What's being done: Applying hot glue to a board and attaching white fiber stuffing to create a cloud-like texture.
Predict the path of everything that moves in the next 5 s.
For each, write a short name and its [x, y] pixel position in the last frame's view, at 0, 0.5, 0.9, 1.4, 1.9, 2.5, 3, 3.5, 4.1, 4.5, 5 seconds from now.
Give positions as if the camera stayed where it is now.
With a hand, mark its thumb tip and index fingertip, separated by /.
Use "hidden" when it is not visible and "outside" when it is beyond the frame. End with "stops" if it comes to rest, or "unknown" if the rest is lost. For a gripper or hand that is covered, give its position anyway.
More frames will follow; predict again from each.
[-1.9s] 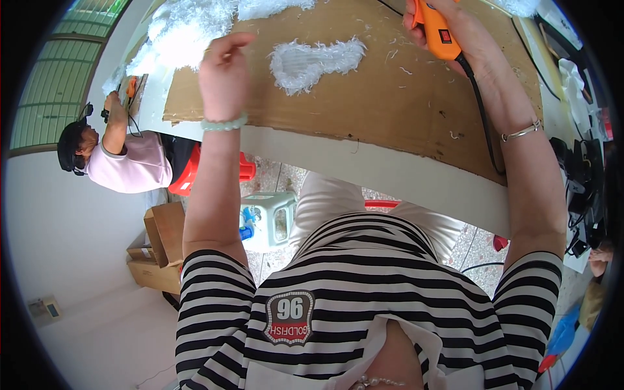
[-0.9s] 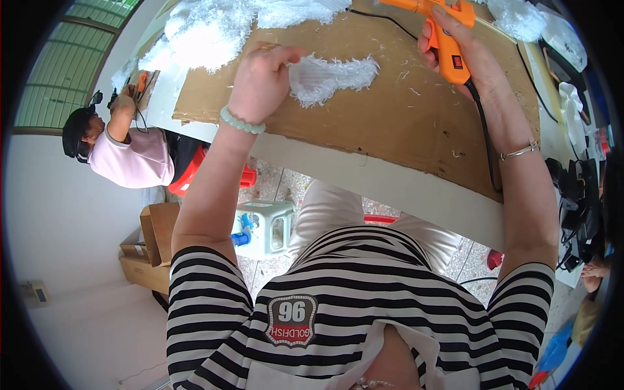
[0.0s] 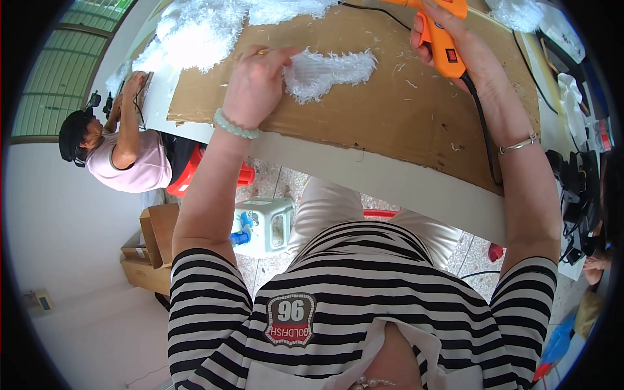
orange hot glue gun: [439, 27] [438, 31] [443, 34] [439, 33] [437, 22] [436, 15] [439, 18] [438, 18] [430, 15] [425, 12] [437, 5]
white fluffy fiber piece: [327, 72] [329, 68] [333, 66] [342, 64] [326, 68] [295, 51] [156, 22] [172, 13] hidden hidden hidden
left hand: [271, 64]/[295, 52] [303, 68]/[310, 59] [318, 67]/[317, 64] [345, 67]/[350, 62] [302, 55]/[297, 39] [272, 54]/[280, 35] [143, 27]/[144, 26] [148, 7]/[153, 7] [220, 149]/[224, 146] [197, 199]/[205, 191] [244, 268]/[256, 267]
right hand: [426, 0]/[416, 21] [422, 0]/[412, 20] outside/[411, 13] outside/[408, 13] outside/[409, 12] outside/[429, 20] [442, 7]/[433, 30] [444, 7]/[437, 34] [428, 4]/[421, 28] [423, 3]/[418, 21] outside/[433, 9]

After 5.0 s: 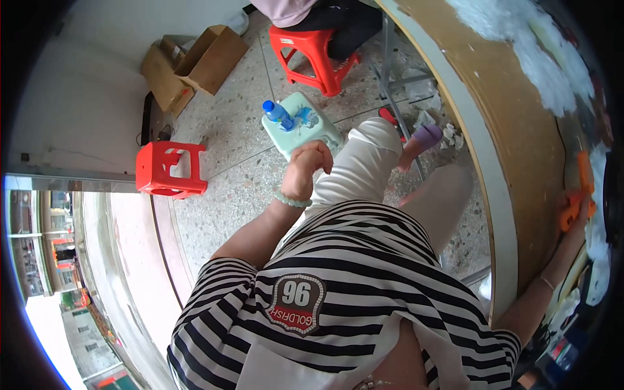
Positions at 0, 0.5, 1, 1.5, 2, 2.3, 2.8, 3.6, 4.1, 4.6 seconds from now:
orange hot glue gun: [582, 193] [569, 177] [564, 167] [555, 151] [551, 169] [550, 146] [554, 156] [550, 149] [548, 149] [594, 172]
left hand: [321, 153]/[330, 163] [310, 146]/[319, 153] [307, 142]/[305, 132] [290, 153]/[294, 149] [311, 127]/[321, 129] [341, 109]/[351, 105] [368, 93]/[377, 100] [407, 101]/[412, 94] [443, 78]/[443, 85] [527, 132]/[533, 137]
right hand: [591, 191]/[579, 191] [552, 94]/[536, 107] [470, 15]/[458, 36] outside/[385, 14] outside/[365, 14] [502, 54]/[488, 71] [562, 156]/[548, 167] [554, 151]/[540, 157] [547, 143]/[533, 143] [588, 169]/[582, 152]

